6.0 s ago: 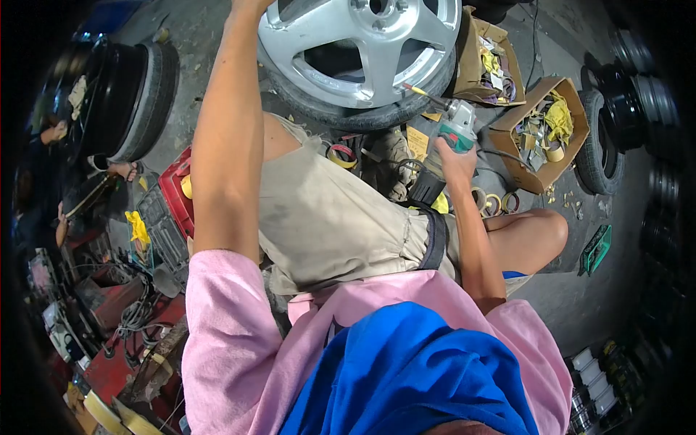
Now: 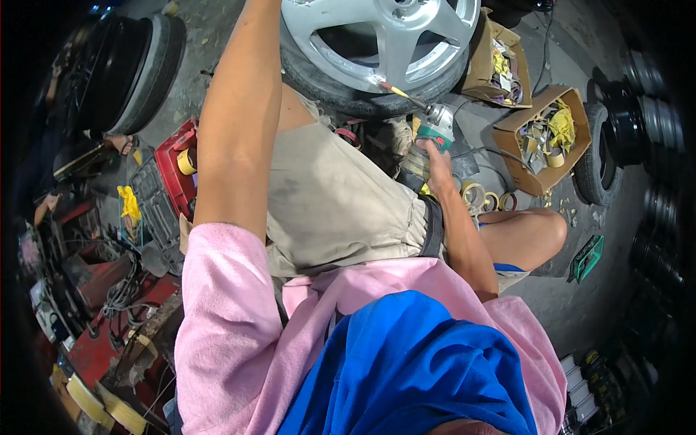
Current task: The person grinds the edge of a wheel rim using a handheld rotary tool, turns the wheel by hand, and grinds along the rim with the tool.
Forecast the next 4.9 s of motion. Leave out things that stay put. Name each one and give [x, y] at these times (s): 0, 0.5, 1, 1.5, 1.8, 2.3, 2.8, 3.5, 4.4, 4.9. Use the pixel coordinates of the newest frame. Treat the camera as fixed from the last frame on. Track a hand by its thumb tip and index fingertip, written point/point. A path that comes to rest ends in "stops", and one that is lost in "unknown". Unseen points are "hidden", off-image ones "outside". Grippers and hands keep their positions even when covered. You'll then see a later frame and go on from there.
green and silver rotary grinder: hidden hidden [427, 143] [450, 144] [451, 139] [453, 138] [458, 134] [451, 133] [451, 131] [459, 127]

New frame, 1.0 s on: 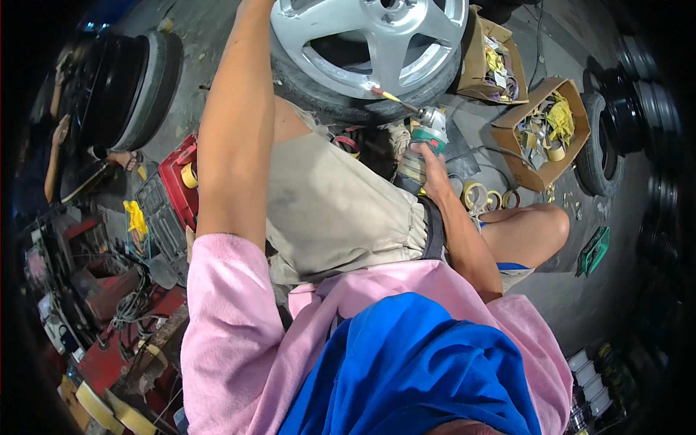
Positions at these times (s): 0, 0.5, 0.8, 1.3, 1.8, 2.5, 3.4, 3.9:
green and silver rotary grinder: [424, 146] [448, 145] [448, 140] [450, 139] [454, 134] [447, 135] [447, 133] [456, 128]
right hand: [414, 147]/[412, 143] [441, 135]/[445, 134] [436, 132]/[458, 130] [437, 131]/[462, 130] [439, 126]/[469, 128] [432, 128]/[457, 126] [436, 123]/[452, 121] [443, 118]/[463, 118]

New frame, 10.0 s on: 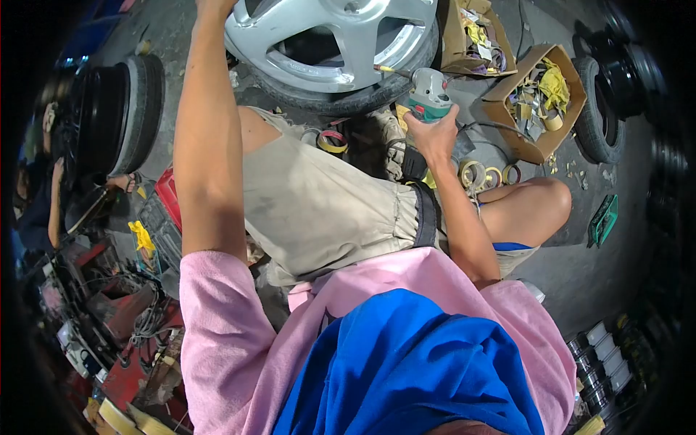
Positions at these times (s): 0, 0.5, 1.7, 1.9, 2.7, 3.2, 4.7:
green and silver rotary grinder: [426, 114] [426, 118] [434, 114] [437, 115] [435, 113] [444, 103] hidden
right hand: [408, 112]/[442, 107] [408, 113]/[443, 110] [415, 110]/[450, 107] [418, 112]/[452, 109] [418, 111]/[453, 106] [426, 99]/[461, 96] unknown

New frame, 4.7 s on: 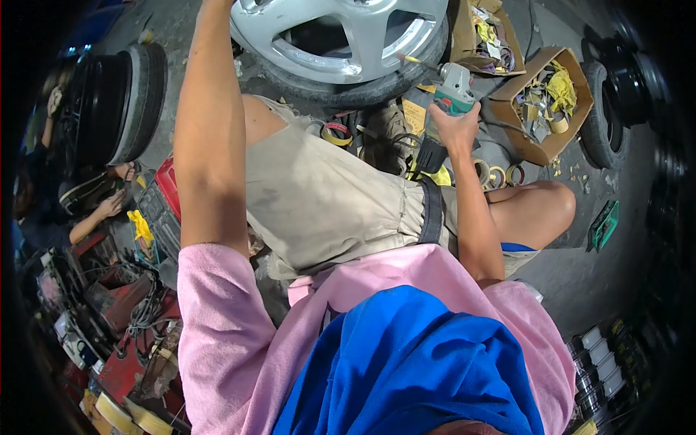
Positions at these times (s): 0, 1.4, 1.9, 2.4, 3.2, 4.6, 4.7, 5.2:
green and silver rotary grinder: hidden [441, 116] [447, 111] [449, 105] [436, 120] [424, 128] stops

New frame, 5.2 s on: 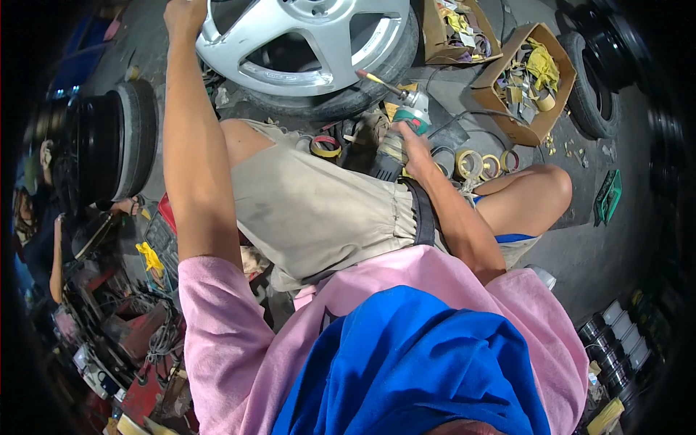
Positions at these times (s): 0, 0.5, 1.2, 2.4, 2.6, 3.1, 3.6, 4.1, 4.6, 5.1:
green and silver rotary grinder: [405, 128] [400, 130] [400, 127] [406, 127] [411, 122] [422, 114] [413, 120] [419, 105] [418, 108] [442, 76]
right hand: [395, 124]/[396, 123] [390, 126]/[390, 125] [391, 124]/[392, 124] [397, 120]/[402, 119] [403, 116]/[408, 113] [410, 102]/[432, 102] [396, 117]/[435, 111] [400, 106]/[431, 99] [401, 109]/[430, 102] [422, 75]/[454, 72]

